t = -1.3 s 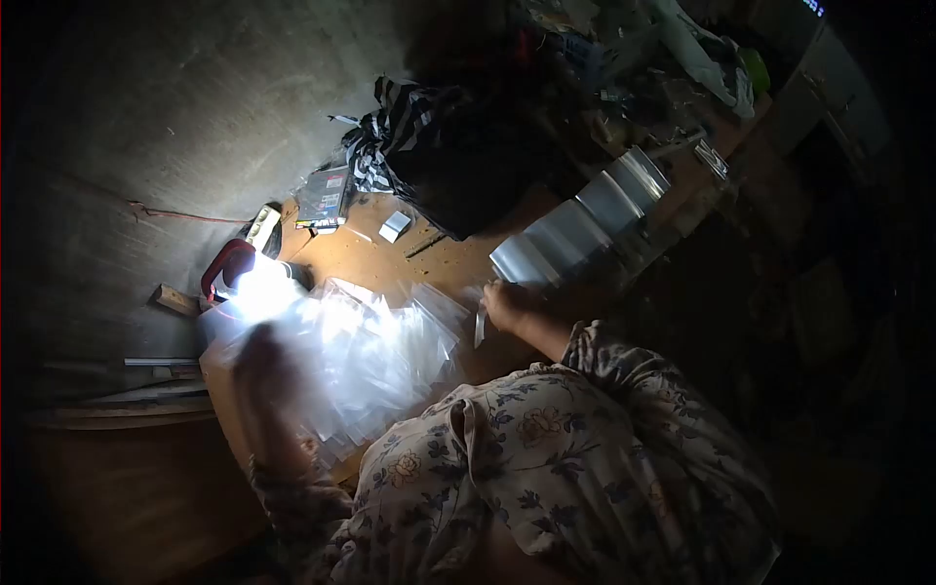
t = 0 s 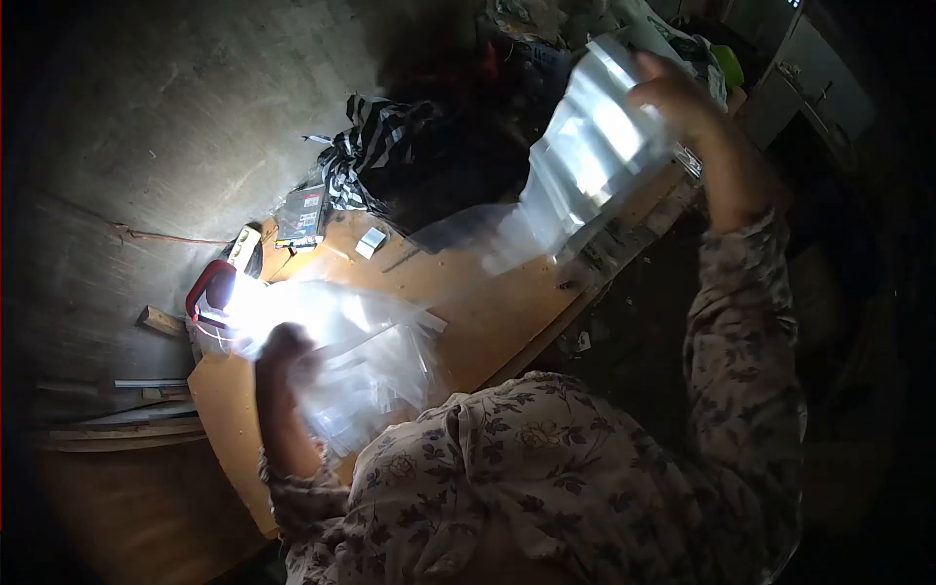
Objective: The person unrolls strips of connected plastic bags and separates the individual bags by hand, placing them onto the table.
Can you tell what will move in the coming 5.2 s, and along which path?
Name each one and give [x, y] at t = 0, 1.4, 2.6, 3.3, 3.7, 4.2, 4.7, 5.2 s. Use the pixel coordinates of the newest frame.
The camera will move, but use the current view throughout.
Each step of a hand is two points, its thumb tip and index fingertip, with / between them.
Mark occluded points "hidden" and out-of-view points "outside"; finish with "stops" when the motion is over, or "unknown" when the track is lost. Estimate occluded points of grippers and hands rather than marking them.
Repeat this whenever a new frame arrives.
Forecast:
layered strip of clear plastic bags: [582, 149] [541, 243] [583, 170] [571, 217] [577, 208] [577, 159] [581, 184] [581, 184]
loose bunch of clear plastic bags: [348, 345] [416, 324] [265, 366] [270, 372] [241, 377] [201, 417] [226, 391] [430, 305]
left hand: [298, 340]/[303, 337] [442, 301]/[450, 311] [219, 383]/[223, 364] [237, 382]/[240, 362] [205, 382]/[203, 363] [171, 407]/[164, 392] [206, 378]/[199, 361] [416, 290]/[433, 289]
right hand: [630, 97]/[625, 69] [444, 339]/[437, 321] [660, 101]/[653, 86] [488, 254]/[494, 224] [528, 214]/[529, 194] [659, 96]/[657, 62] [491, 276]/[502, 258] [424, 306]/[417, 296]

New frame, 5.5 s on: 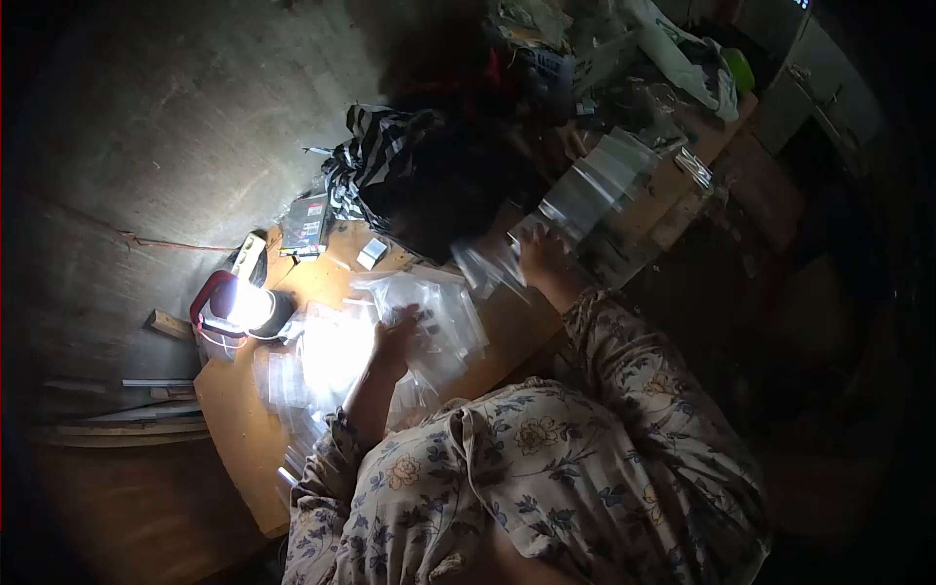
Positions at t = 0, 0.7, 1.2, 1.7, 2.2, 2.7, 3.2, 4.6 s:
layered strip of clear plastic bags: [585, 196] [585, 196] [585, 196] [592, 188] [613, 120] [554, 232] [551, 230] [578, 174]
loose bunch of clear plastic bags: [427, 322] [439, 316] [440, 315] [456, 313] [285, 320] [208, 397] [383, 346] [273, 356]
left hand: [418, 314]/[419, 305] [425, 308]/[428, 305] [450, 313]/[452, 314] [457, 304]/[453, 301] [260, 341]/[269, 330] [185, 385]/[188, 375] [379, 340]/[378, 329] [252, 372]/[261, 361]
right hand: [511, 247]/[516, 231] [456, 286]/[455, 282] [460, 319]/[451, 283] [535, 233]/[539, 225] [655, 56]/[650, 36] [572, 186]/[577, 169] [466, 308]/[474, 309] [663, 96]/[653, 68]

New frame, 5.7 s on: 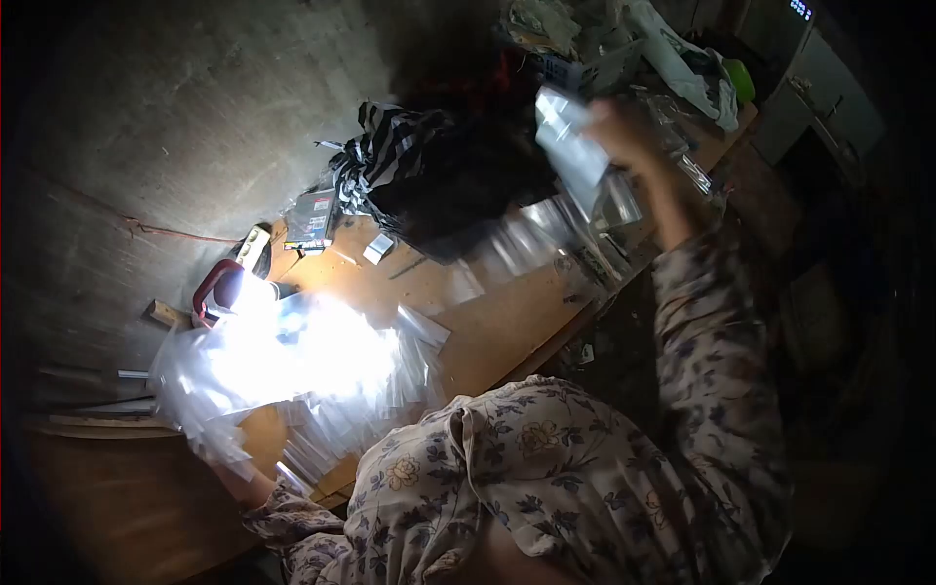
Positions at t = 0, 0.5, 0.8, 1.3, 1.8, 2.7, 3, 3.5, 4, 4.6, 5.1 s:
layered strip of clear plastic bags: [582, 164] [577, 215] [578, 207] [578, 207] [584, 199] [553, 204] [566, 226] [565, 233] [565, 233] [586, 175] [606, 173]
loose bunch of clear plastic bags: [219, 377] [211, 403] [327, 353] [447, 311] [444, 322] [230, 392] [228, 413] [398, 343] [445, 317] [389, 310] [298, 368]
left hand: [252, 380]/[256, 369] [257, 381]/[259, 370] [312, 341]/[315, 329] [401, 301]/[435, 303] [431, 327]/[424, 320] [220, 398]/[224, 386] [218, 407]/[225, 397] [391, 317]/[392, 316] [447, 322]/[447, 315] [369, 326]/[371, 308] [287, 388]/[289, 365]
right hand: [583, 134]/[598, 127] [619, 154]/[631, 132] [490, 306]/[505, 279] [436, 349]/[433, 336] [530, 258]/[530, 229] [636, 145]/[642, 112] [503, 268]/[513, 246] [471, 290]/[473, 291] [487, 291]/[489, 265] [586, 132]/[581, 113] [659, 109]/[664, 92]

